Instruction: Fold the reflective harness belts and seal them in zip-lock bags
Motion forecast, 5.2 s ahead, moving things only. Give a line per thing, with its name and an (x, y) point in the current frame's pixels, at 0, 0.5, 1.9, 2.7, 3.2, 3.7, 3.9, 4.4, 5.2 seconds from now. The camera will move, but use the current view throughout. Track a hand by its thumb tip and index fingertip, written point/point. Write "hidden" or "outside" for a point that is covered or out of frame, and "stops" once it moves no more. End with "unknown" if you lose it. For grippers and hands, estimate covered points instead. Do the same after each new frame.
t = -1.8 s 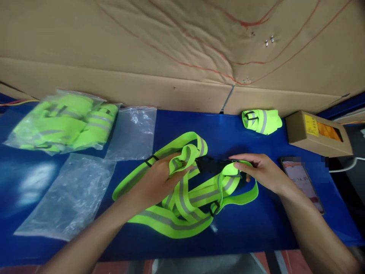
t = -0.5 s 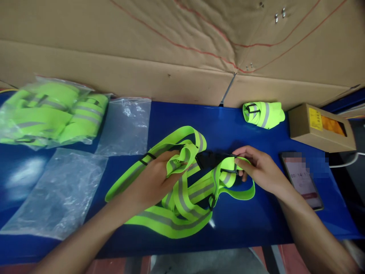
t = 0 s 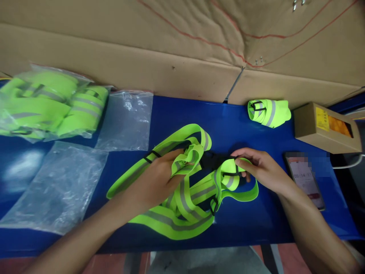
neon green reflective harness belt: (185, 187) (186, 191) (189, 181) (192, 190) (191, 189) (191, 193) (190, 191) (183, 193) (188, 191)
left hand: (186, 167)/(197, 159) (193, 168)/(197, 163) (187, 159)/(194, 156) (193, 177)/(201, 166) (193, 175)/(196, 152) unknown
right hand: (234, 161)/(231, 158) (232, 162)/(230, 161) (241, 170)/(239, 164) (242, 166)/(233, 152) (247, 160)/(233, 144) (230, 167)/(227, 145) (229, 171)/(226, 149) (230, 176)/(225, 153) (233, 176)/(228, 156)

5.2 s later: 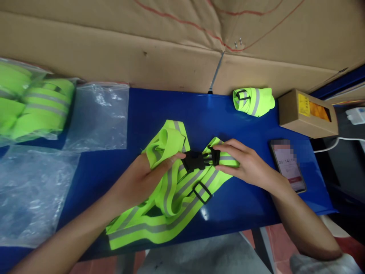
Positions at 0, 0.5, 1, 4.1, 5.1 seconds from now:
neon green reflective harness belt: (171, 187) (170, 186) (171, 181) hidden (133, 183)
right hand: (219, 167)/(213, 148) (219, 168)/(213, 149) (221, 169)/(216, 151) (170, 251)/(135, 210) (253, 213)/(228, 172)

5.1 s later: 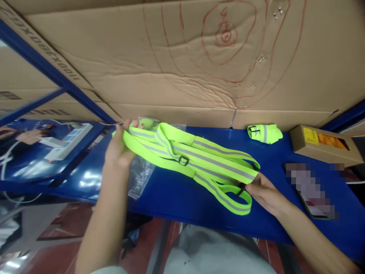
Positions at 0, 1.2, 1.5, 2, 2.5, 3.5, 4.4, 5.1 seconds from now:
neon green reflective harness belt: (191, 161) (227, 175) (220, 176) (212, 173) (205, 171) (204, 173) (205, 176) (211, 179)
left hand: (118, 123)/(130, 122) (157, 158)/(163, 156) (153, 158)/(155, 159) (152, 155)/(156, 154) (161, 157)/(162, 157) (177, 158)/(179, 148) (173, 154)/(174, 148) (172, 160)/(180, 151)

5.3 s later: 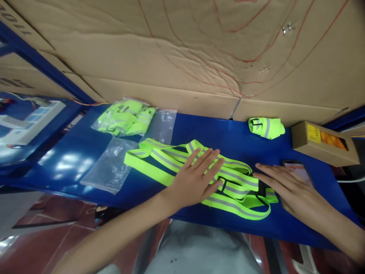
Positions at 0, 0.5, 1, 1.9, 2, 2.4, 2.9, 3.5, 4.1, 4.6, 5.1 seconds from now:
neon green reflective harness belt: (204, 177) (197, 176) (196, 173) (203, 168) (201, 166) (200, 162) (201, 166) (203, 166) (202, 165) (199, 163) (202, 168)
left hand: (216, 180)/(222, 159) (218, 182)/(222, 163) (229, 194)/(231, 170) (216, 177)/(226, 162) (211, 170)/(221, 155) (223, 198)/(231, 180) (216, 212)/(220, 208) (215, 196)/(211, 196) (205, 177)/(216, 176) (228, 230)/(234, 197) (228, 206)/(233, 194)
right hand: (287, 190)/(254, 176) (279, 191)/(249, 174) (251, 198)/(234, 186) (242, 241)/(224, 212) (241, 243)/(225, 207) (236, 227)/(226, 206) (245, 231)/(230, 216) (242, 228)/(233, 221) (242, 222)/(234, 218) (238, 229)/(229, 215) (233, 241)/(218, 232)

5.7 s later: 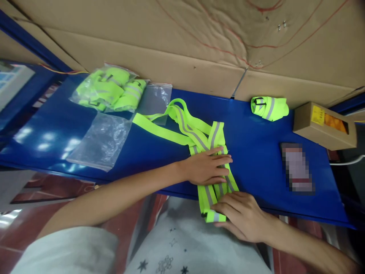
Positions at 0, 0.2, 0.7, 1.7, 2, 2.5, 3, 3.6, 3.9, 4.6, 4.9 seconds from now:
neon green reflective harness belt: (202, 151) (202, 149) (200, 140) (204, 143) (203, 142) (202, 140) (204, 153) (202, 153) (201, 162) (201, 173) (200, 175)
left hand: (223, 182)/(225, 173) (224, 180)/(226, 172) (225, 168)/(232, 163) (223, 172)/(223, 167) (221, 169)/(225, 166) (221, 161)/(227, 159) (222, 176)/(233, 173) (219, 171)/(229, 166) (217, 160)/(227, 154) (217, 178)/(231, 172) (213, 167)/(220, 163)
right hand: (217, 219)/(214, 210) (210, 210)/(218, 208) (207, 191)/(207, 183) (206, 203)/(204, 191) (201, 194)/(202, 186) (206, 211)/(199, 175) (206, 205)/(200, 195) (205, 187)/(194, 177) (201, 209)/(195, 186) (204, 204)/(191, 204) (205, 209)/(192, 208)

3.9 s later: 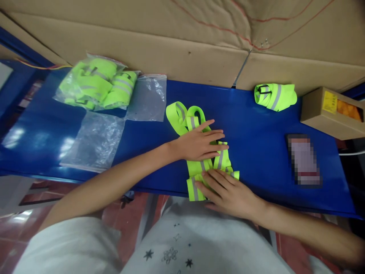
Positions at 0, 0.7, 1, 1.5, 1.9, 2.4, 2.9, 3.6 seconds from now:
neon green reflective harness belt: (202, 160) (203, 172) (202, 174) (200, 173) (200, 170) (194, 171) (202, 164) (198, 151)
left hand: (219, 156)/(229, 150) (220, 176)/(235, 169) (215, 165)/(223, 159) (215, 143)/(216, 144) (221, 159)/(236, 162) (212, 180)/(223, 172) (221, 162)/(220, 160) (217, 150)/(222, 149)
right hand: (205, 208)/(197, 185) (207, 203)/(194, 205) (208, 208)/(195, 209) (208, 208)/(196, 209) (207, 206)/(197, 200) (208, 205)/(198, 192) (200, 195)/(198, 190) (197, 187)/(195, 165)

